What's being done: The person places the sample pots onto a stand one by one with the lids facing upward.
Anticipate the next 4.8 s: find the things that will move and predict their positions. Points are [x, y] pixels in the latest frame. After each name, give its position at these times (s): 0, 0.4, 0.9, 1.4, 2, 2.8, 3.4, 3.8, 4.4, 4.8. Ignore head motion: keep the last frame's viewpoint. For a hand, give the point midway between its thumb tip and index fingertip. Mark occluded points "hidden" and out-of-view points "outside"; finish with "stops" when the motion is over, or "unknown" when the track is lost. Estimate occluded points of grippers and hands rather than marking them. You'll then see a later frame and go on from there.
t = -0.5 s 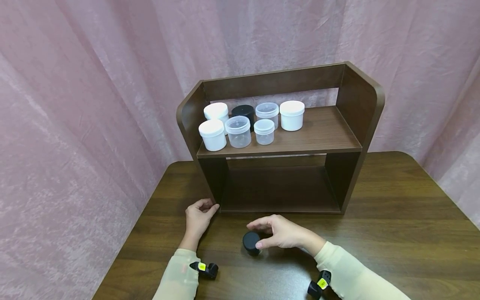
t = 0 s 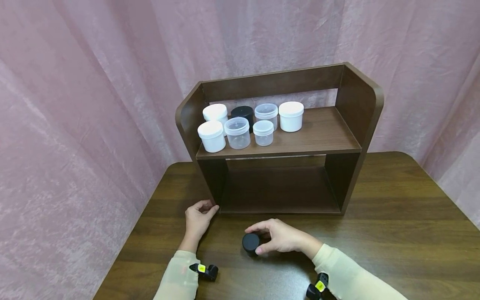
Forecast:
small black pot with lid: [251, 244] [253, 240] [258, 232] [257, 233] [256, 234] [256, 233] [260, 224] [266, 214] [282, 190] [292, 170]
right hand: [248, 241] [250, 238] [255, 229] [254, 231] [253, 231] [253, 231] [257, 220] [263, 211] [281, 187] [291, 168]

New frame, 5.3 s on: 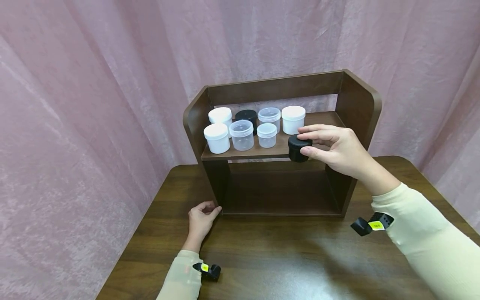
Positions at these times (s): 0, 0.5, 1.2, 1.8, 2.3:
small black pot with lid: [300, 148] [298, 138] [295, 137] [293, 135] hidden
right hand: [298, 145] [297, 134] [294, 134] [291, 131] unknown

